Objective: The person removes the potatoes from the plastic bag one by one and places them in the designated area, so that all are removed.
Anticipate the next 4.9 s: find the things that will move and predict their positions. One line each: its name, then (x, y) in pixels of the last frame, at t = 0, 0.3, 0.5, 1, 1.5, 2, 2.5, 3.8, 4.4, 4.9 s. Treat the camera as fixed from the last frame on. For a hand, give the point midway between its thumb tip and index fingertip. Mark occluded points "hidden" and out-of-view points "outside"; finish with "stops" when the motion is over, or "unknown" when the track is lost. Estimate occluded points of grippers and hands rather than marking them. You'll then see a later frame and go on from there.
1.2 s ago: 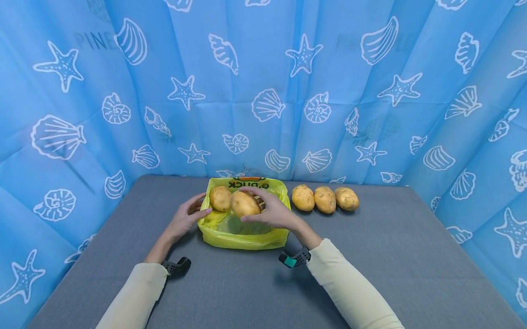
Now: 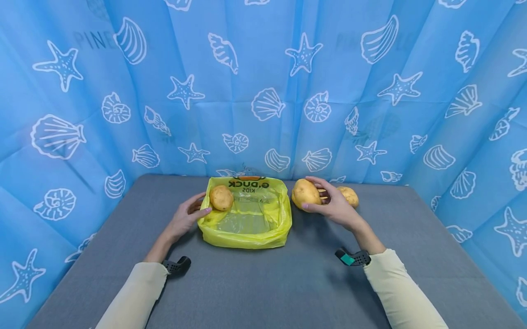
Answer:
oval yellow potato: (306, 195) (320, 195) (327, 196) (347, 196) (367, 194) (371, 197) stops
right hand: (309, 191) (323, 190) (330, 191) (350, 191) (370, 188) (375, 190) (374, 192) (380, 191) (378, 187) (352, 182)

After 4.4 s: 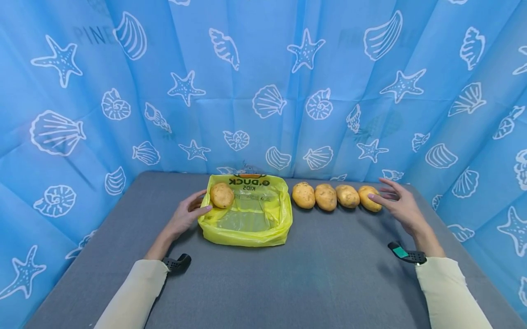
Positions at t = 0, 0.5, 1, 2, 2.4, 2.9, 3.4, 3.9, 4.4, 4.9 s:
right hand: (379, 186) (354, 181) (326, 180) (279, 184) (259, 188) (239, 186) (230, 187) (224, 187) (222, 188) (221, 190)

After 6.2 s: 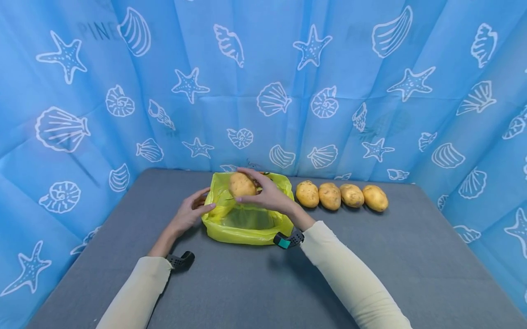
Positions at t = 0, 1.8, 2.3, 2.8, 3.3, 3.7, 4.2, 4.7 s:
plump yellow potato: (242, 186) (368, 190) (379, 191) (400, 194) (405, 201) stops
right hand: (242, 184) (371, 185) (385, 184) (409, 191) (415, 198) (414, 200) stops

